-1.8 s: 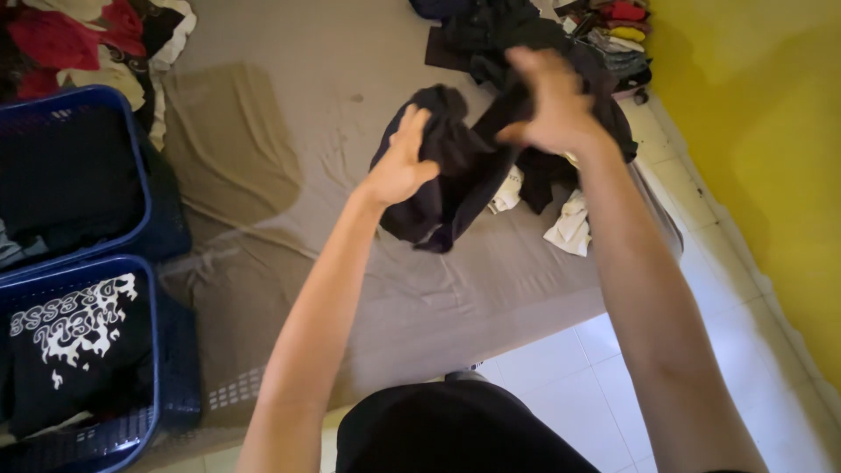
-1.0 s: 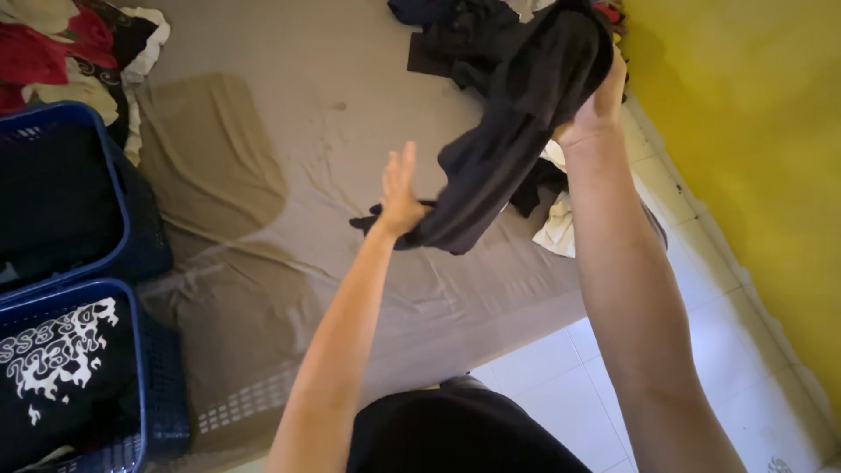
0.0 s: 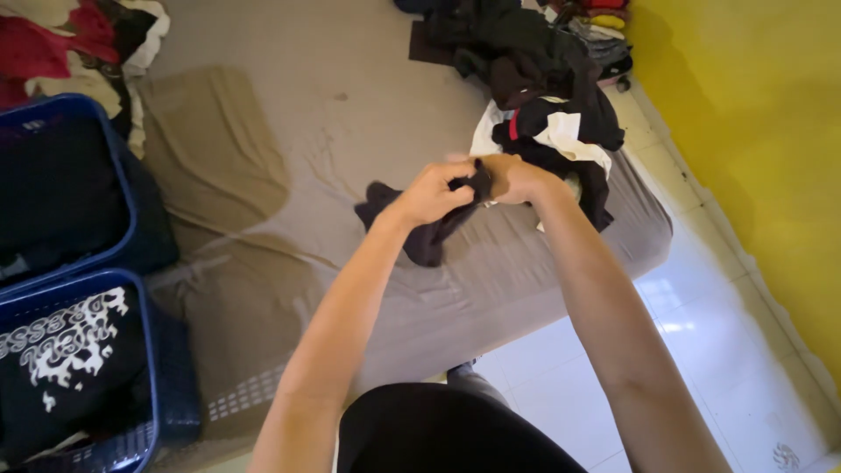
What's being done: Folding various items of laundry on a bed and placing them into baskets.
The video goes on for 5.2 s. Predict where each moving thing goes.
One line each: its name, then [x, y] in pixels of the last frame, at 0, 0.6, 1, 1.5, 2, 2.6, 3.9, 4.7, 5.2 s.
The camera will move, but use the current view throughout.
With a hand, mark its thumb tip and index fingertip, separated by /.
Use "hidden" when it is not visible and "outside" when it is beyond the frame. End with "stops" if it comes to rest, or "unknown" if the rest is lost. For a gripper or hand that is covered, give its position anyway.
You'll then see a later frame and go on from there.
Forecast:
black T-shirt: [431, 221] [415, 203] [384, 198] [347, 128] [308, 97] [348, 239] [379, 287] [383, 292] [381, 297]
left hand: [466, 188]/[472, 176] [360, 224]/[357, 197] [321, 202]/[315, 184] [232, 121]/[228, 99] [233, 170]/[231, 155] [335, 331]/[329, 324] [430, 329]/[427, 322] [448, 333]/[442, 323] [426, 316]/[411, 314]
right hand: [476, 198]/[464, 157] [454, 174]/[462, 149] [461, 144]/[471, 127] [447, 53]/[430, 26] [445, 102]/[424, 75] [448, 271]/[433, 258] [475, 261]/[482, 268] [470, 272]/[472, 267] [447, 306]/[452, 295]

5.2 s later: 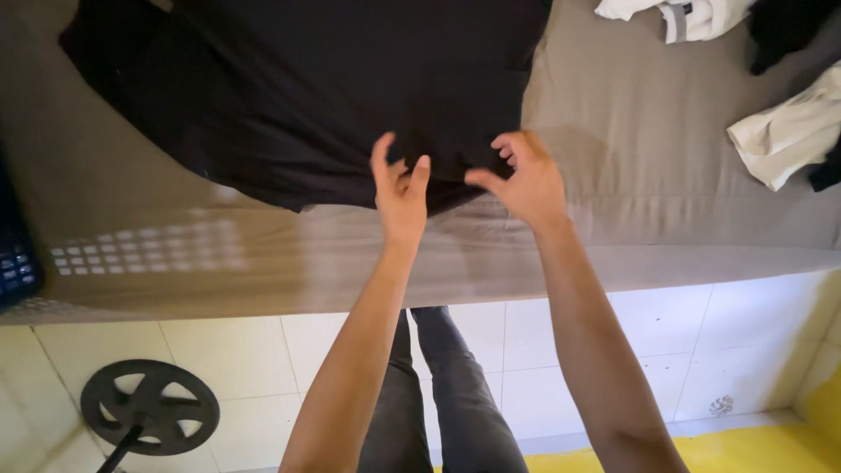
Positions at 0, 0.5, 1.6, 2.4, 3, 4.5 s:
black T-shirt: [342, 81] [319, 71] outside [232, 9] [247, 0] outside
left hand: [423, 163]/[397, 144] [395, 175]/[388, 156] [38, 63]/[20, 71] [110, 138]/[81, 123] [163, 109]/[142, 101] [567, 115]/[545, 107]
right hand: [475, 166]/[497, 147] [494, 177]/[484, 159] [167, 179]/[161, 165] [134, 91]/[148, 52] [149, 1]/[173, 14] outside

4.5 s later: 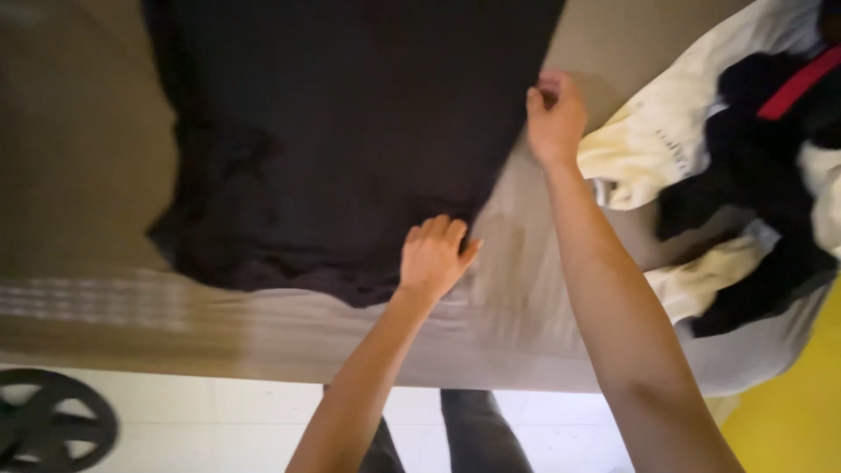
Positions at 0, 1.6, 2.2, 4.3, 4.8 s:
black T-shirt: [348, 118] [364, 49] outside outside [358, 64]
left hand: [478, 236]/[462, 227] [326, 195]/[322, 180] [145, 123]/[101, 101] [332, 152]/[318, 131] [346, 117]/[345, 109]
right hand: [538, 81]/[548, 68] outside outside unknown

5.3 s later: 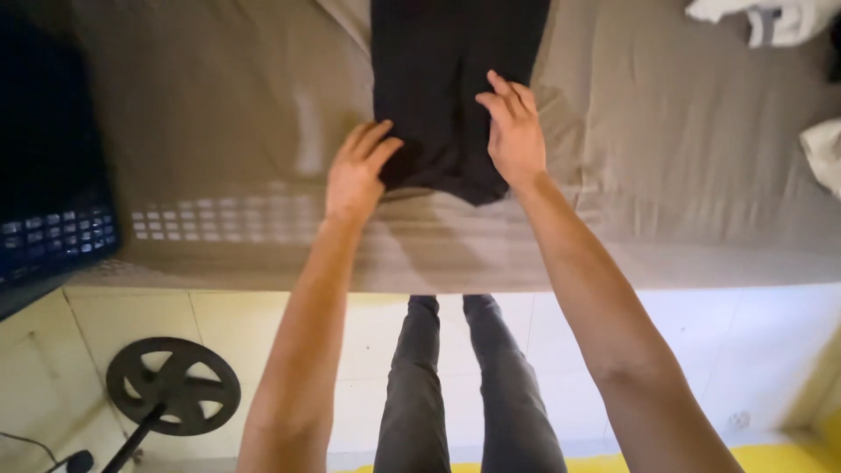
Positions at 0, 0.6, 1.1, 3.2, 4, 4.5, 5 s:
black T-shirt: [453, 66] [432, 83] [457, 78] outside [447, 51] [435, 67] [464, 9]
left hand: [372, 169]/[398, 141] [383, 227]/[387, 213] [392, 255]/[422, 227] outside [422, 133]/[426, 97] [371, 190]/[395, 173] [417, 22]/[409, 18]
right hand: [497, 117]/[484, 98] [476, 219]/[461, 201] [495, 219]/[473, 203] unknown

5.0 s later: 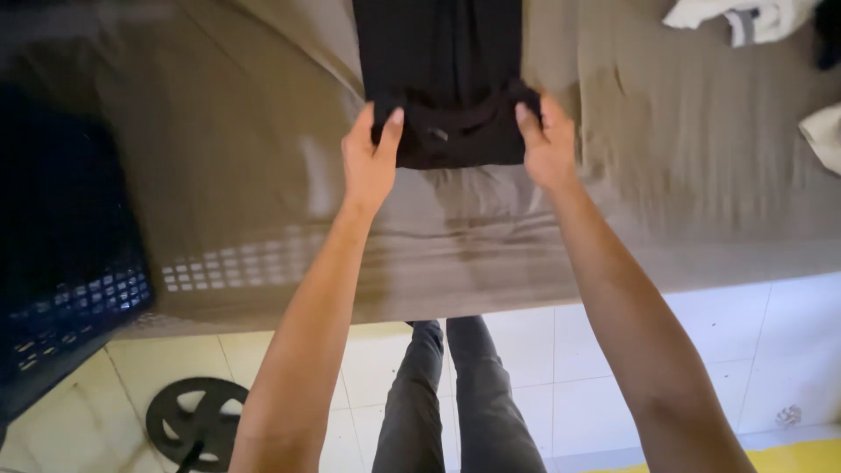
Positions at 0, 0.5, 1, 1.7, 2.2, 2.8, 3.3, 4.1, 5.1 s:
black T-shirt: [447, 85] [455, 47] [446, 45] [454, 45] [447, 92] [447, 40] [447, 54] [441, 50] outside
left hand: [398, 113]/[391, 106] [409, 3]/outside [441, 113]/[428, 50] [398, 136]/[405, 112] [407, 162]/[403, 149] [406, 50]/outside [394, 67]/[386, 18] [377, 67]/[364, 44] outside
right hand: [520, 106]/[520, 91] [522, 2]/outside [457, 73]/[465, 18] [505, 130]/[495, 95] [524, 169]/[521, 156] [495, 9]/outside [492, 30]/outside [497, 37]/[514, 9] outside

